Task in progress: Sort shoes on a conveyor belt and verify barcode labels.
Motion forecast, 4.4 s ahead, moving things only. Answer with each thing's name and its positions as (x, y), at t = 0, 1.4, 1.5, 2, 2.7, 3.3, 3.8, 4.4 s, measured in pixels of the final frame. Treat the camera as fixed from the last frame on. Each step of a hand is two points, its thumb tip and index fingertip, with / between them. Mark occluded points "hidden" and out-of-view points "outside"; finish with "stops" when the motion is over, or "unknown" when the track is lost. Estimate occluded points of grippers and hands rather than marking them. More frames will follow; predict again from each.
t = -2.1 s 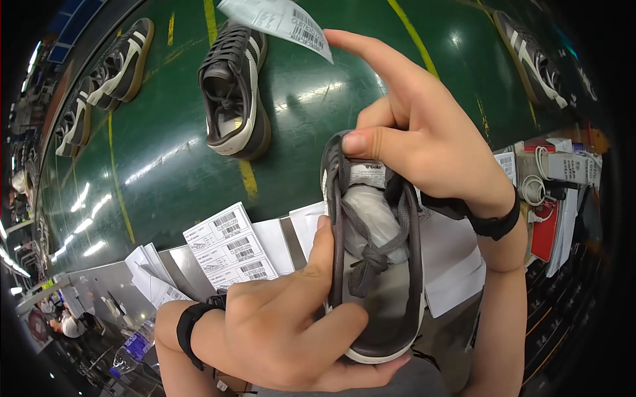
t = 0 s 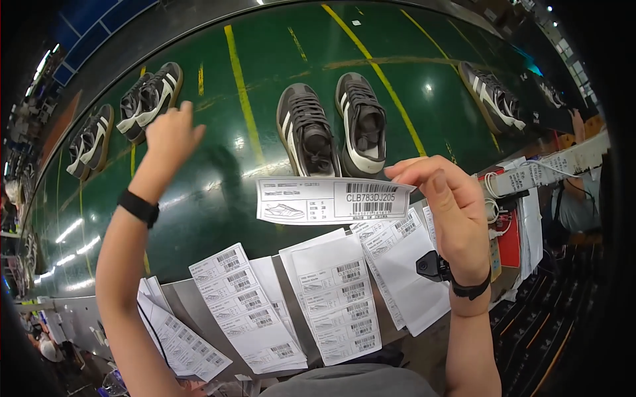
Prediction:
grey sneaker with white stripes: (157, 97) (243, 186) (276, 266) (286, 279) (276, 110) (311, 117) stops
grey sneaker with white stripes: (134, 101) (134, 101) (134, 101) (134, 101) (190, 171) (245, 274) (215, 182) (215, 182)
white barcode label: (334, 200) (405, 106) stops
white barcode label: (226, 286) (226, 286) (226, 286) (226, 286) (226, 286) (226, 286) (226, 286) (237, 317)
white barcode label: (237, 305) (237, 305) (237, 305) (237, 305) (237, 305) (237, 305) (237, 305) (253, 338)
stack of barcode label sheets: (241, 310) (241, 310) (241, 310) (241, 310) (241, 310) (241, 310) (246, 325) (248, 326)
left hand: (194, 129)/(179, 109) (271, 264)/(257, 242) (292, 355)/(283, 332) (292, 361)/(257, 347) (209, 230)/(194, 213) (269, 356)/(245, 339) (231, 343)/(199, 312) (238, 374)/(230, 361)
right hand: (427, 174)/(396, 179) (254, 203)/(246, 181) (274, 266)/(257, 242) (249, 219)/(257, 223) (234, 161)/(231, 148) (226, 223)/(231, 225) (250, 192)/(248, 185) (268, 332)/(264, 309)

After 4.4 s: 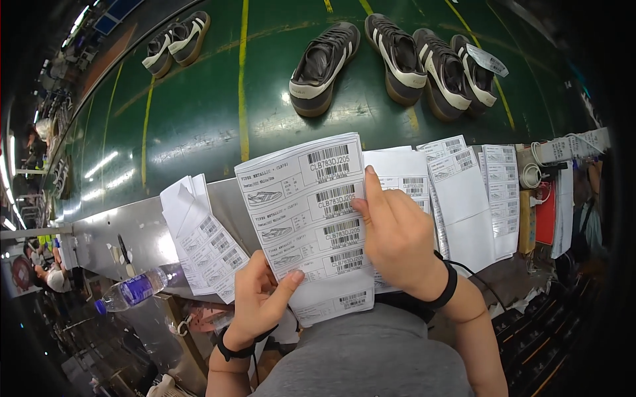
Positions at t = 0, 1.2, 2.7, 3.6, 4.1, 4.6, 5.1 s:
grey sneaker with white stripes: (190, 38) (190, 38) (217, 26) (309, 116) (338, 166) (335, 185) (330, 70)
grey sneaker with white stripes: (159, 53) (159, 53) (184, 29) (244, 82) (244, 82) (244, 82) (257, 76)
white barcode label: (308, 209) (411, 44) (453, 69) (435, 38) stops
white barcode label: (315, 241) (295, 219) stops
left hand: (298, 272)/(292, 255) (317, 106)/(305, 69) (214, 51)/(208, 39) (329, 173)/(314, 146) (350, 229)/(338, 189) (335, 232)/(321, 191) (281, 115)/(266, 85)
right hand: (355, 209)/(362, 175) (409, 43)/(428, 39) (466, 67)/(472, 61) (336, 103)/(334, 74) (330, 101)/(330, 100) (311, 95)/(324, 105) (328, 60)/(331, 54)

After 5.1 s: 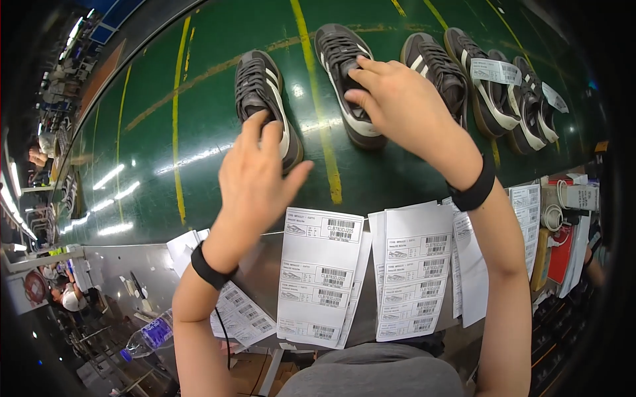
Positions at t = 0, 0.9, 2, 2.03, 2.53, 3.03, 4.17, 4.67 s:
grey sneaker with white stripes: (349, 84) (396, 65) stops
grey sneaker with white stripes: (266, 109) (357, 254) (355, 87) stops
white barcode label: (316, 275) (316, 275) (326, 308) (329, 310) (341, 308) (430, 62) (559, 165) (559, 165)
stack of barcode label sheets: (317, 278) (317, 278) (325, 344) (327, 349) (351, 384) outside stops
clear water bottle with purple label: (152, 335) (152, 335) (152, 335) (152, 335) (152, 335) (152, 335) (317, 359) outside
purple bottle cap: (126, 354) (126, 354) (126, 354) (126, 354) (126, 354) (126, 354) outside hidden
left hand: (301, 163)/(280, 127) (348, 338)/(316, 319) (302, 334)/(298, 319) (305, 338)/(300, 321) (325, 317)/(317, 301) (214, 333)/(185, 322) (323, 393)/(296, 389) outside
right hand: (358, 91)/(360, 82) (317, 174)/(331, 181) (372, 312)/(380, 286) (376, 312)/(386, 288) (368, 351)/(372, 334) (426, 62)/(448, 51) outside unknown

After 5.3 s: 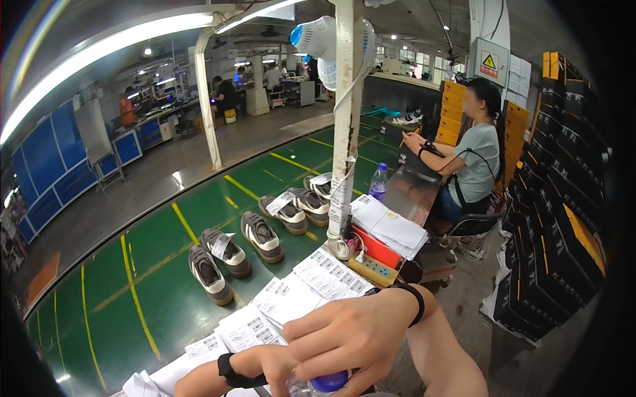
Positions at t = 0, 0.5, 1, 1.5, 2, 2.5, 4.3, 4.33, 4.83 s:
clear water bottle with purple label: (310, 385) (298, 386) (309, 377) (220, 339) (188, 324) (174, 322) (230, 343) (233, 340) (225, 326)
purple bottle cap: (329, 379) (330, 373) (374, 313) (332, 345) (337, 349) hidden hidden hidden hidden
left hand: outside/(340, 377) outside/(322, 388) outside/(319, 355) (250, 345)/(213, 335) (240, 340)/(171, 365) (248, 331)/outside (254, 337)/(212, 344) (260, 334)/(219, 341) (271, 335)/(201, 362)
right hand: outside/(311, 387) outside (392, 314)/(385, 314) (350, 336)/(337, 338) (336, 346)/(326, 344) (342, 351)/(322, 348) (303, 344)/(286, 340) (295, 335)/(280, 332) (273, 349)/(268, 344)

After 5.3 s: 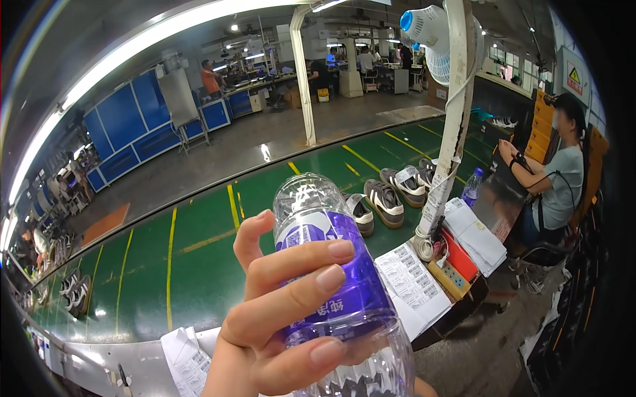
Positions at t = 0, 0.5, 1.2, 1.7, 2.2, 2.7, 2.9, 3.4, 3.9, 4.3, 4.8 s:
clear water bottle with purple label: (336, 290) (323, 291) (319, 306) (333, 340) (334, 364) (325, 368) (328, 366) (329, 368) (328, 348) (321, 381) (326, 344)
purple bottle cap: hidden hidden hidden hidden (367, 348) (351, 363) (354, 365) (351, 372) hidden hidden hidden
left hand: (391, 286)/(346, 352) (378, 287)/(315, 363) (392, 310)/(313, 355) (352, 352)/(345, 292) (333, 386)/(338, 350) (328, 386)/(335, 355) (330, 383)/(336, 350) (325, 386)/(340, 354) (331, 370)/(328, 332) (307, 393)/(354, 376) (334, 360)/(321, 326)
right hand: (336, 334)/(333, 327) (335, 334)/(332, 328) (333, 335)/(330, 329) (346, 329)/(341, 319) (366, 357)/(359, 335) (357, 379)/(340, 368) (346, 368)/(351, 354) (338, 377)/(351, 364) (338, 331)/(357, 330) outside/(363, 375) (333, 320)/(357, 318)

